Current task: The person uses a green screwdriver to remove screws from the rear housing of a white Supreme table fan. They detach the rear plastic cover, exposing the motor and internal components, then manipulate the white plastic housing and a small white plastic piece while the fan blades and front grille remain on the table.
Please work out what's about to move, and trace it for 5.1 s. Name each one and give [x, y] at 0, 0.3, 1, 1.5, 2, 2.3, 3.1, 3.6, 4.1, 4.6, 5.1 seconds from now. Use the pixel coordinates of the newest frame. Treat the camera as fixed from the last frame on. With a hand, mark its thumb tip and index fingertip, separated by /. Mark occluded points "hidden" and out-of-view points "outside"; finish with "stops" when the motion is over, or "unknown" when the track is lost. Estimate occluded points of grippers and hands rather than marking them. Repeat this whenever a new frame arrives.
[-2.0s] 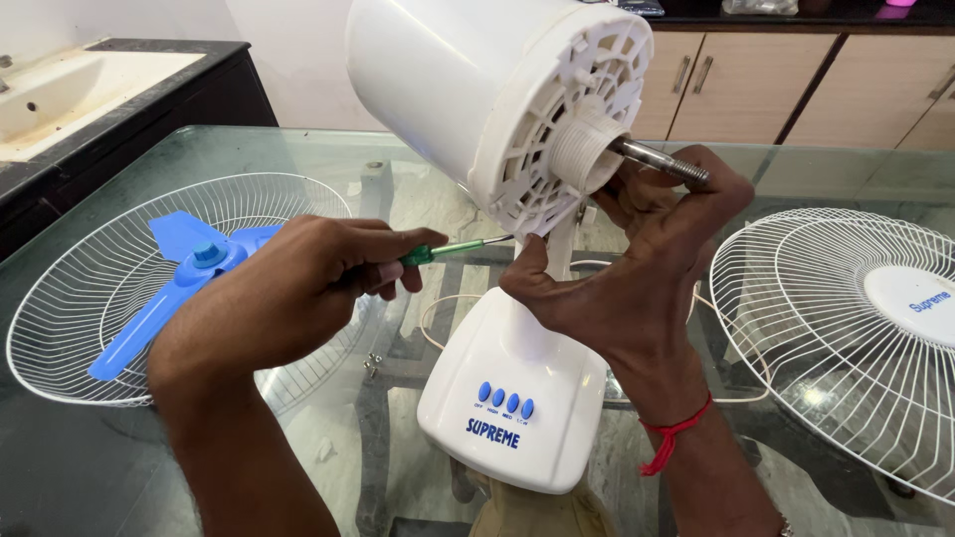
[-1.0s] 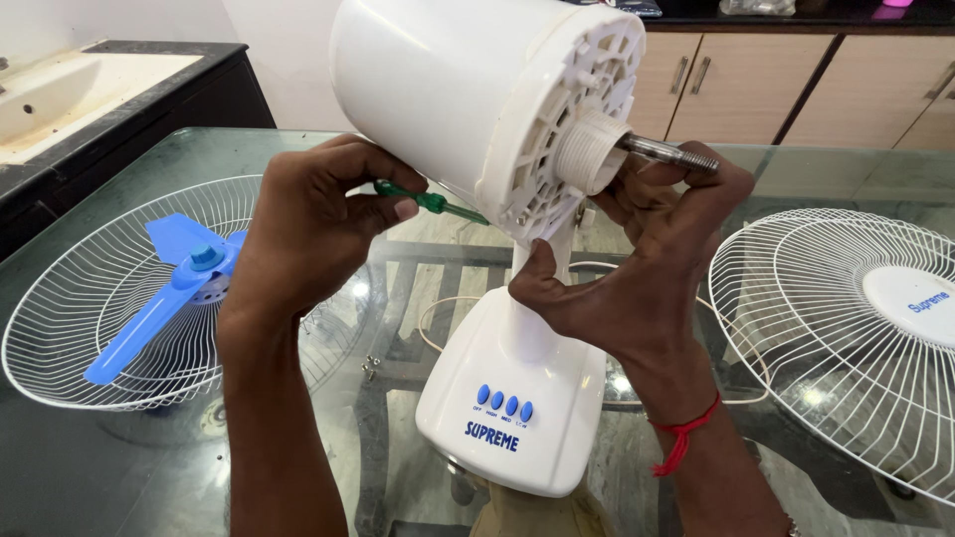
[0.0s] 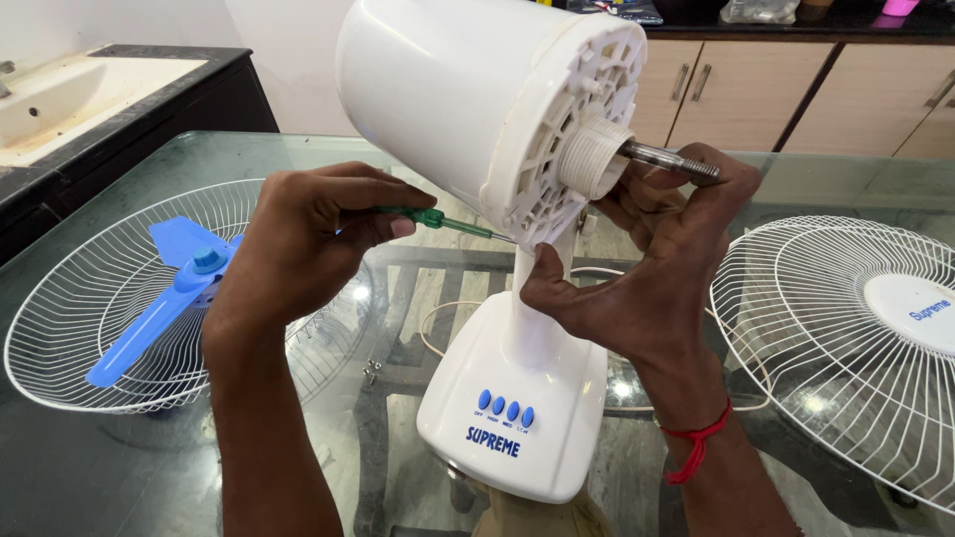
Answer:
green screwdriver: [433, 218] [431, 216] [437, 215] [432, 235] [446, 219] [450, 227] [423, 275] [380, 238] [416, 241] [421, 255] [568, 249]
round white slotted motor cover: [570, 140] [572, 141] [574, 141] [579, 129] [569, 138] [580, 130] [558, 132] [555, 134] [560, 134] [564, 116] [564, 116]
white table fan body with motor housing: [454, 98] [456, 99] [452, 100] [457, 93] [451, 93] [453, 93] [439, 99] [432, 102] [441, 98] [436, 104] [436, 104]
left hand: [414, 226]/[430, 203] [412, 222]/[428, 200] [419, 216]/[435, 196] [402, 248]/[421, 228] [432, 219]/[451, 198] [421, 225]/[444, 211] [369, 314]/[392, 289] [350, 251]/[361, 222] [376, 260]/[392, 234] [399, 282]/[406, 229] [544, 297]/[538, 232]
right hand: [537, 256]/[671, 169] [538, 256]/[669, 168] [539, 255]/[665, 169] [543, 246]/[662, 175] [536, 254]/[657, 177] [547, 250]/[662, 183] [544, 238]/[654, 159] [508, 267]/[680, 111] [509, 250]/[686, 103] [659, 221]/[703, 210] [578, 262]/[595, 219]

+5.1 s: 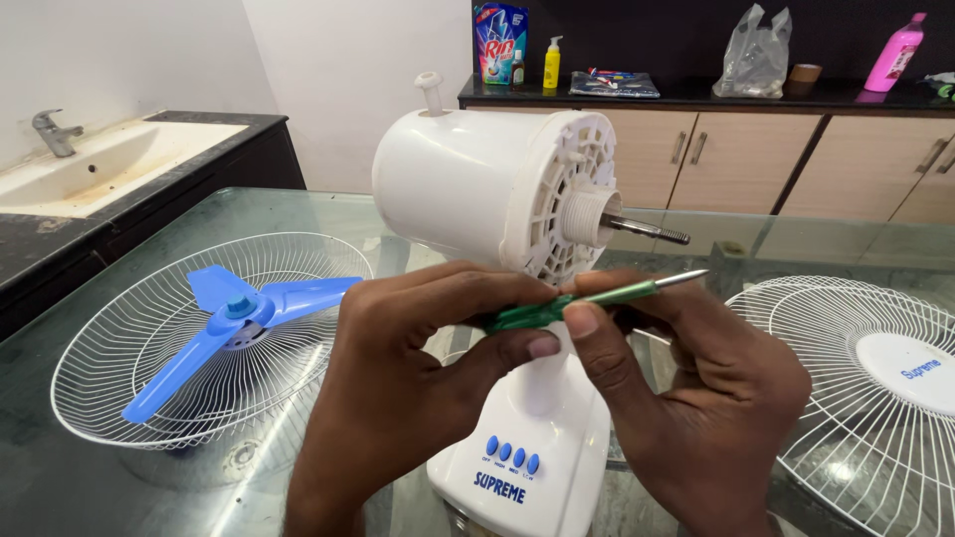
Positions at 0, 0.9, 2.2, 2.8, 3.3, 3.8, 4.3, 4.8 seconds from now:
green screwdriver: [575, 304] [631, 328] [592, 309] [573, 298] [558, 287] [558, 284] [577, 317] [577, 316]
left hand: [554, 345]/[549, 290] [544, 291]/[499, 248] [543, 289]/[506, 266] [538, 284]/[504, 263] [575, 307]/[506, 262] [569, 297]/[506, 283] [559, 292]/[481, 291] [556, 291]/[482, 284]
right hand: [583, 315]/[597, 279] [606, 337]/[592, 281] [576, 315]/[580, 282] [562, 309]/[575, 288] [567, 307]/[570, 286] [567, 306]/[569, 286] [607, 289]/[627, 282] [618, 279]/[658, 259]

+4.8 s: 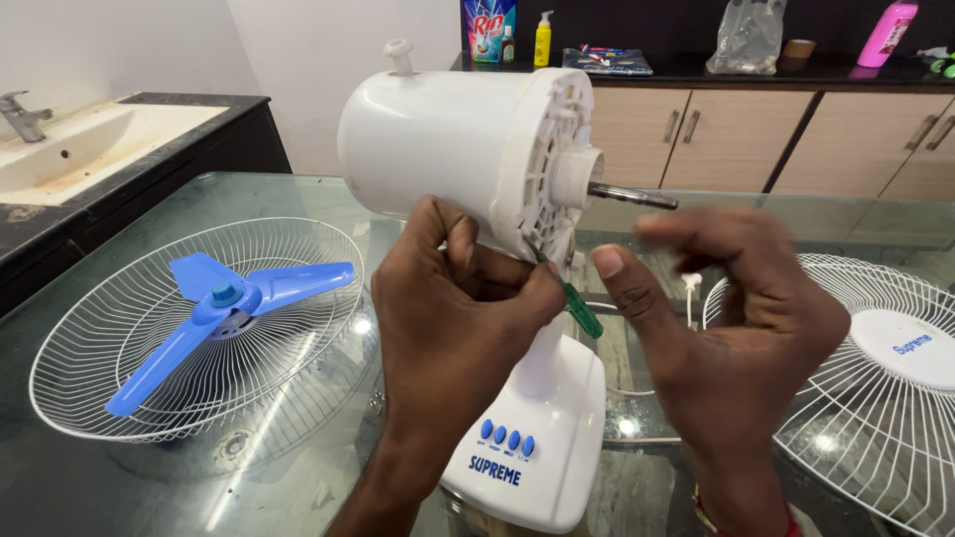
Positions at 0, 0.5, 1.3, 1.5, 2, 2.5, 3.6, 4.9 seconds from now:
green screwdriver: [570, 295] [581, 315] [570, 339] [552, 367] [582, 323] [638, 297] [629, 280] [588, 305]
left hand: [548, 271]/[471, 264] [562, 267]/[487, 276] [564, 280]/[496, 269] [554, 310]/[501, 275] [566, 280]/[496, 299] [555, 253]/[481, 230] [550, 282]/[535, 163] [571, 261]/[532, 139]
right hand: [612, 257]/[653, 236] [559, 254]/[638, 73] [565, 249]/[606, 71] [559, 252]/[610, 69] [626, 353]/[651, 308] [625, 318]/[622, 265] [625, 293]/[610, 241] [565, 313]/[580, 304]

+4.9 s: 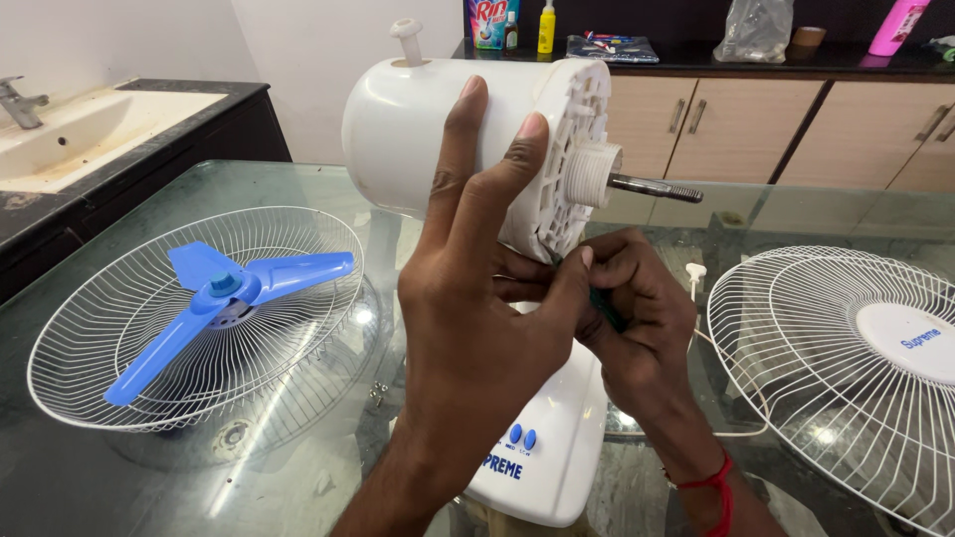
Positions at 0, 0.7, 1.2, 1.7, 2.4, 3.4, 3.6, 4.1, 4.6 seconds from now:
green screwdriver: [594, 295] [556, 252] [599, 320] [597, 312] [473, 384] [377, 268] [377, 261] [411, 241] [422, 229]
left hand: [579, 249]/[541, 119] [570, 246]/[544, 116] [564, 241]/[545, 124] [567, 240]/[546, 134] [491, 325]/[444, 223] [413, 280]/[417, 249] [412, 274]/[407, 244] [431, 261]/[431, 229] [438, 247]/[436, 211]
right hand: [570, 303]/[586, 294] [567, 240]/[686, 56] [563, 243]/[622, 65] [567, 238]/[620, 46] [567, 242]/[625, 51] [570, 238]/[633, 50] [570, 239]/[635, 53] [572, 242]/[637, 53] [576, 245]/[638, 52]

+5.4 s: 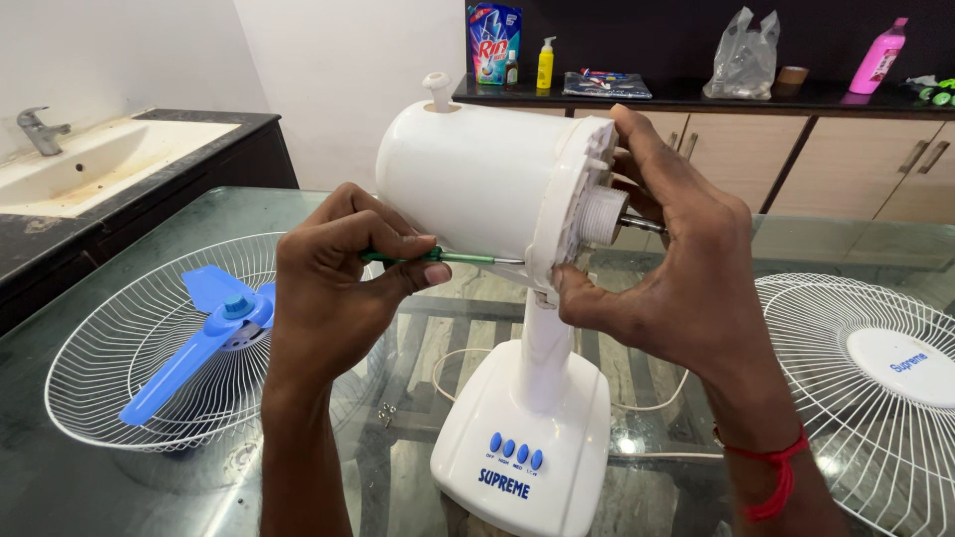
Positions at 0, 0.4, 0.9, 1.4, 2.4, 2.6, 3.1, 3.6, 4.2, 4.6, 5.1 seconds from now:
green screwdriver: [437, 255] [444, 255] [445, 254] [452, 260] [349, 240] [364, 246] [417, 255] [413, 259] [409, 270] [391, 272] [455, 412]
round white slotted motor cover: [580, 207] [580, 211] [574, 212] [567, 214] [561, 218] [562, 216] [571, 219] [648, 237] [749, 279] [737, 321] [719, 376]
white table fan body with motor housing: [472, 182] [472, 186] [470, 184] [462, 182] [464, 173] [462, 170] [462, 172] [471, 177] [473, 184] [469, 184] [470, 207]
left hand: [445, 273]/[424, 262] [445, 265]/[430, 253] [452, 265]/[439, 249] [463, 273]/[452, 251] [411, 256]/[375, 188] [480, 266]/[422, 164] [516, 267]/[464, 160] [512, 264]/[459, 159] [511, 267]/[450, 164] [499, 260]/[433, 156] [539, 382]/[520, 390]
right hand: [571, 275]/[623, 114] [565, 278]/[622, 115] [554, 280]/[617, 117] [552, 282]/[612, 120] [540, 289]/[613, 133] [534, 298]/[637, 128] [528, 309]/[616, 125] [580, 321]/[720, 126] [703, 338]/[792, 191] [699, 365]/[757, 228] [693, 444]/[708, 310]

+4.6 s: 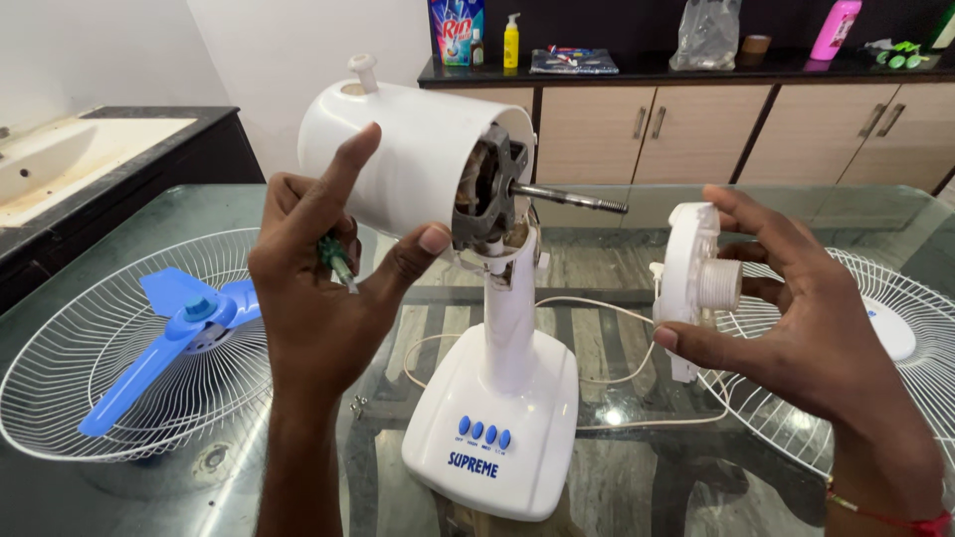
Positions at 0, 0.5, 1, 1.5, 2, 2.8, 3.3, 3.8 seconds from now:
green screwdriver: [336, 261] [411, 399] [593, 399] [587, 337] [614, 310] [719, 361] [710, 367] hidden
round white slotted motor cover: [695, 289] [683, 345] [656, 365] [627, 372] [625, 366] [619, 336] [639, 334] [626, 346]
white table fan body with motor housing: [409, 164] [407, 183] stops
left hand: [449, 242]/[372, 137] [495, 364]/[478, 372] [628, 407]/[590, 361] [602, 359]/[602, 333] [607, 366]/[599, 323] [598, 331]/[586, 292] [609, 409]/[601, 352] [587, 447]/[573, 398]
right hand: [659, 336]/[712, 196] [660, 413]/[672, 281] [637, 423]/[643, 301] [607, 370]/[604, 302] [649, 278]/[635, 278] [637, 326]/[655, 303] [646, 323]/[679, 318] [633, 322]/[662, 315]

